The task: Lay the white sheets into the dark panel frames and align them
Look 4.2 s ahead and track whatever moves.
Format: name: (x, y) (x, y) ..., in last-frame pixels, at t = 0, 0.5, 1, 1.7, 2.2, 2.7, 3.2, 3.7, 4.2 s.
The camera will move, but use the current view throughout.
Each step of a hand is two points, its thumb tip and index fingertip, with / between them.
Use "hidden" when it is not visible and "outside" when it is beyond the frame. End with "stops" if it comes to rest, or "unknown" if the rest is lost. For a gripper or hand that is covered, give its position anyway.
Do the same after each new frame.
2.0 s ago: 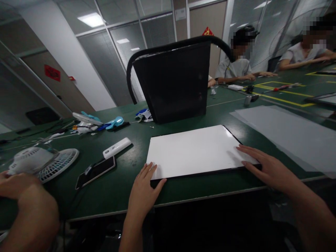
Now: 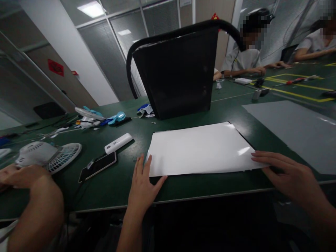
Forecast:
glossy translucent sheet: (299, 130) (299, 130) (299, 130) (299, 130) (299, 130) (230, 144) (199, 150) stops
left hand: (162, 174)/(152, 156) (162, 175)/(157, 169) (161, 174)/(153, 170) (163, 173)/(155, 169) (164, 173)/(155, 169) (163, 173)/(153, 166) (161, 173)/(134, 155) (162, 173)/(153, 166) (163, 172)/(154, 167)
right hand: (263, 165)/(253, 159) (260, 165)/(251, 156) (249, 170)/(251, 147) (248, 169)/(243, 155) unknown

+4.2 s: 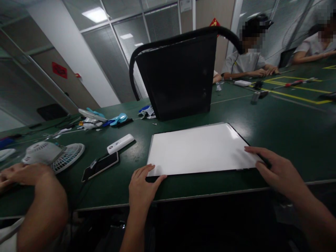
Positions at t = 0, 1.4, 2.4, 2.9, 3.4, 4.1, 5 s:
dark panel frame: (200, 150) (199, 150) (229, 159) (299, 155) (300, 144) (275, 147) (197, 154)
glossy translucent sheet: (200, 150) (200, 148) (233, 156) (328, 143) (333, 120) (321, 123) (273, 123)
left hand: (164, 172)/(155, 167) (152, 174)/(145, 164) (163, 159)/(155, 150) (251, 140)/(254, 136) (267, 116)/(260, 120) (245, 121)/(243, 125) (185, 189)/(190, 187)
right hand: (255, 161)/(246, 150) (259, 175)/(256, 158) outside/(334, 208) unknown

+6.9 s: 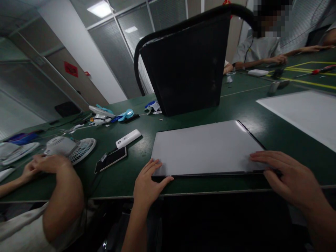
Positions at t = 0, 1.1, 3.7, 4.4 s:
glossy translucent sheet: (304, 115) (304, 115) hidden (208, 150)
right hand: (264, 168)/(252, 159) (253, 173)/(247, 154) unknown

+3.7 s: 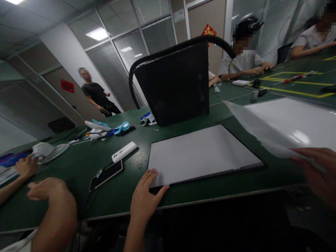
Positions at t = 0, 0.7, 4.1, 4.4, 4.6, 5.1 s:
glossy translucent sheet: (302, 119) (302, 119) (231, 149) (208, 166) (201, 158) (195, 154)
glossy translucent sheet: hidden (198, 157) (182, 161) hidden hidden hidden
left hand: (164, 185)/(158, 173) (163, 183)/(157, 169) (163, 182)/(146, 164) (161, 184)/(157, 171) (163, 185)/(160, 176) (165, 185)/(158, 176)

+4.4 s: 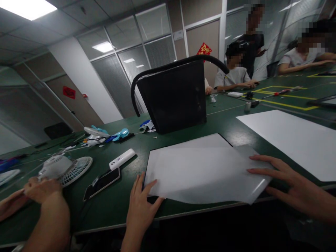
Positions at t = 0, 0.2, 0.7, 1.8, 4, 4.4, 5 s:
opaque white sheet: (297, 139) (297, 139) (297, 139) (297, 139) hidden (210, 161) (196, 167)
glossy translucent sheet: (205, 174) (198, 166) (193, 162) (193, 163) (195, 164) (195, 164) hidden
left hand: (159, 193)/(155, 179) (161, 194)/(157, 185) (163, 194)/(156, 185) (156, 189)/(153, 181) (155, 189)/(155, 183) (154, 188)/(140, 175) (150, 189)/(140, 178)
right hand: (262, 186)/(249, 170) (255, 175)/(249, 157) (246, 172)/(242, 160) (246, 177)/(240, 161) unknown

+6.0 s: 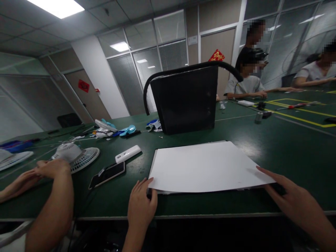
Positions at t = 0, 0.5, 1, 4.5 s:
dark panel frame: (202, 167) (202, 167) (202, 167) (240, 159)
opaque white sheet: (205, 167) (201, 167) (200, 167) (242, 156)
left hand: (152, 187)/(154, 179) (149, 189)/(151, 178) (149, 190)/(154, 180) (230, 163)/(224, 160)
right hand: (263, 184)/(259, 169) (256, 188)/(252, 170) (256, 187)/(249, 173) (237, 198)/(228, 170)

